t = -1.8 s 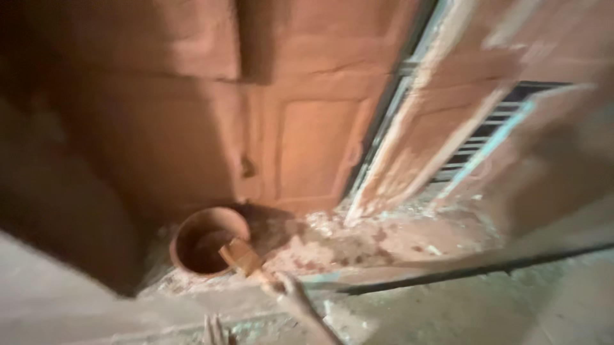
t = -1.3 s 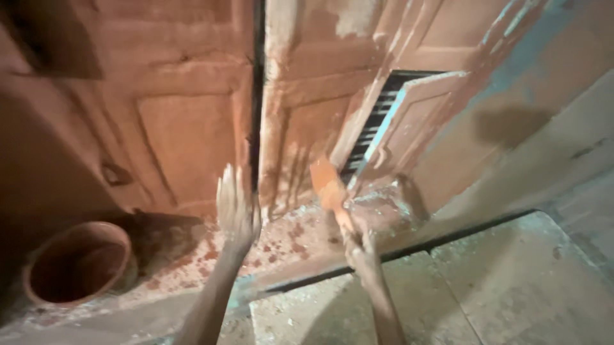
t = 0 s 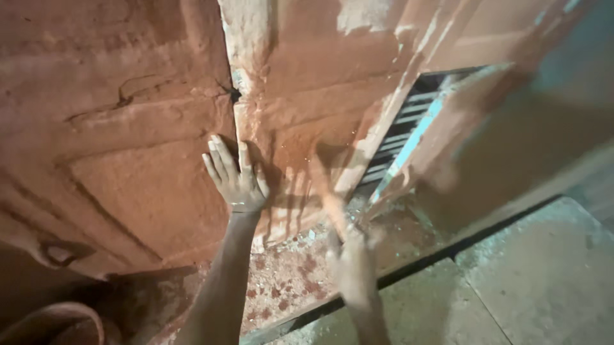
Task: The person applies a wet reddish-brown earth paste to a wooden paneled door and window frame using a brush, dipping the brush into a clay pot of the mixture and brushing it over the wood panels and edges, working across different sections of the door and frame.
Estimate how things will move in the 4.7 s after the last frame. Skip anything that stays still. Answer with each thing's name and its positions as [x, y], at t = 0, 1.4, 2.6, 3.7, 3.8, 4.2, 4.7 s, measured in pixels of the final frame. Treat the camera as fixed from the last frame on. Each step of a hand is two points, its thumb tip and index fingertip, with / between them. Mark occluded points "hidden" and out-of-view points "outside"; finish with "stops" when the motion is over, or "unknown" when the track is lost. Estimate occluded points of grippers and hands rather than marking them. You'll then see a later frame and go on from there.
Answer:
wide paint brush: [327, 194] [292, 249] [333, 181] [380, 155] [388, 144] [331, 241] [330, 200]
right hand: [336, 234]/[343, 231] [300, 277]/[307, 277] [367, 215]/[360, 201] [395, 202]/[394, 184] [403, 200]/[402, 183] [339, 264]/[345, 259] [340, 243]/[342, 226]

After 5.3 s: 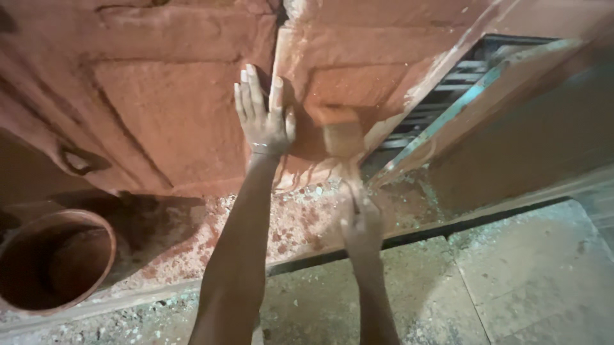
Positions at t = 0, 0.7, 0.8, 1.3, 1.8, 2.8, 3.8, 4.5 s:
wide paint brush: [344, 144] [329, 138] [348, 115] [331, 167] [398, 139] [313, 177] [303, 204] [327, 106]
partly painted wooden door shutter: [360, 69] [367, 55] [368, 53] [360, 66] [362, 62] [355, 65] [363, 63] [368, 48]
left hand: [289, 105]/[276, 77] [291, 106]/[277, 77] [291, 106]/[278, 77] [290, 107]/[275, 79] [289, 108]/[275, 77] [287, 105]/[270, 75] [288, 105]/[274, 76] [279, 108]/[263, 76]
right hand: [345, 199]/[347, 186] [332, 188]/[336, 171] [346, 178]/[350, 159] [347, 219]/[347, 196] [388, 178]/[396, 157] [333, 219]/[326, 212] [312, 233]/[312, 217] [336, 166]/[338, 124]

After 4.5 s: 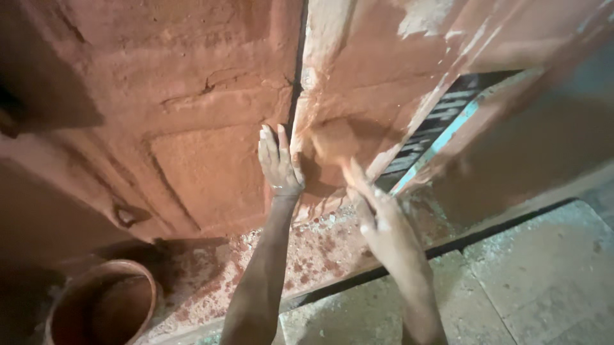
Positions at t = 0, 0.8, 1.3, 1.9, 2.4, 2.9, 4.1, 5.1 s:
wide paint brush: [341, 151] [358, 137] [347, 159] [463, 126] [380, 133] [388, 180] [327, 252] [346, 179]
partly painted wooden door shutter: [365, 96] [368, 92] [365, 95] [364, 105] [359, 109] [363, 103] [367, 116] [371, 123]
left hand: [294, 152]/[279, 127] [295, 151]/[280, 129] [294, 151]/[277, 128] [292, 151]/[272, 128] [292, 152]/[273, 128] [294, 152]/[273, 128] [301, 164]/[290, 134] [277, 215]/[262, 189]
right hand: [354, 199]/[351, 164] [397, 189]/[387, 170] [344, 205]/[361, 169] [433, 162]/[442, 138] [395, 187]/[391, 155] [403, 209]/[400, 178] [330, 285]/[334, 254] [345, 241]/[359, 194]

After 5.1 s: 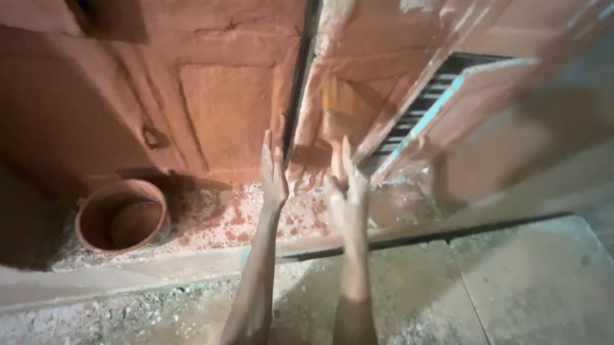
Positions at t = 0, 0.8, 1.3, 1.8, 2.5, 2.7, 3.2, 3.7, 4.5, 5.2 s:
wide paint brush: [336, 125] [361, 138] [318, 133] [297, 202] [292, 188] [316, 140] [291, 187] [300, 145] [301, 174] [316, 189]
left hand: [275, 152]/[266, 133] [256, 151]/[257, 129] [272, 161]/[272, 138] [263, 158]/[264, 139] [265, 157]/[270, 139] [266, 158]/[271, 141] [263, 155]/[268, 138] [259, 158]/[266, 141] [263, 160]/[268, 142] [274, 158]/[276, 143]
right hand: [328, 178]/[345, 139] [356, 176]/[355, 176] [324, 179]/[330, 135] [294, 213]/[301, 198] [290, 198]/[289, 189] [309, 173]/[317, 155] [291, 197]/[289, 191] [303, 186]/[305, 171] [311, 195]/[309, 193] [330, 207]/[324, 196]

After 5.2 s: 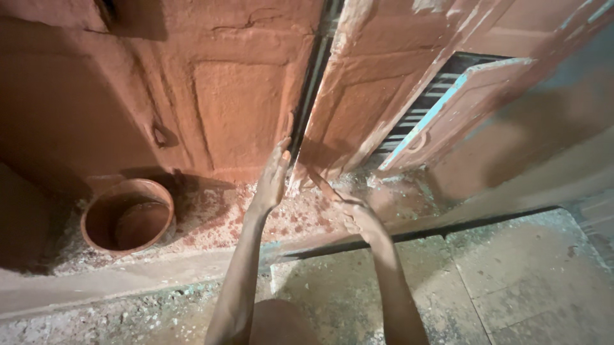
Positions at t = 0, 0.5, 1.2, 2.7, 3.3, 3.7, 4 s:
wide paint brush: [324, 186] [373, 101] [335, 132] [333, 124] [326, 146] [314, 169] [318, 148]
right hand: [339, 202]/[331, 193] [396, 158]/[386, 140] [352, 170]/[348, 151] [338, 177]/[341, 154] [333, 178]/[332, 158] [319, 200]/[321, 210] [326, 185]/[324, 174]

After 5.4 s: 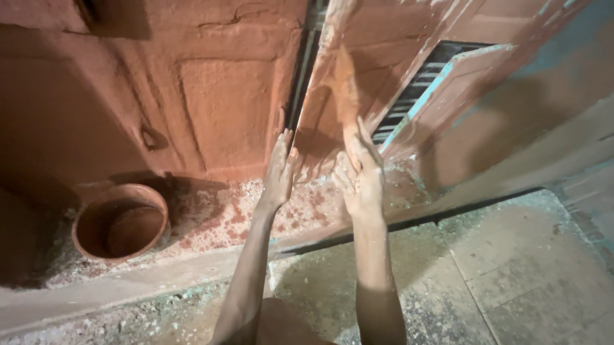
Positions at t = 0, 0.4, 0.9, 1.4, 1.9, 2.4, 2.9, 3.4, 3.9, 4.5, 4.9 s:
wide paint brush: [346, 96] [305, 118] [310, 117] [295, 129] [324, 112] [226, 181] [142, 213] [120, 234] [160, 234] [302, 123] [313, 116]
left hand: [293, 152]/[287, 133] [283, 143]/[278, 121] [273, 127]/[276, 107] [278, 110]/[295, 114] [269, 124]/[285, 110] [201, 217]/[204, 195] [156, 252]/[115, 238] [167, 263]/[110, 238] [169, 268]/[124, 240] [250, 153]/[253, 123] [281, 118]/[287, 100]
right hand: [355, 145]/[352, 119] [326, 163]/[323, 138] [313, 157]/[316, 135] [277, 160]/[292, 144] [306, 138]/[332, 117] [223, 205]/[233, 193] [147, 220]/[142, 212] [125, 236]/[127, 233] [172, 257]/[181, 251] [308, 180]/[313, 158] [318, 158]/[328, 146]

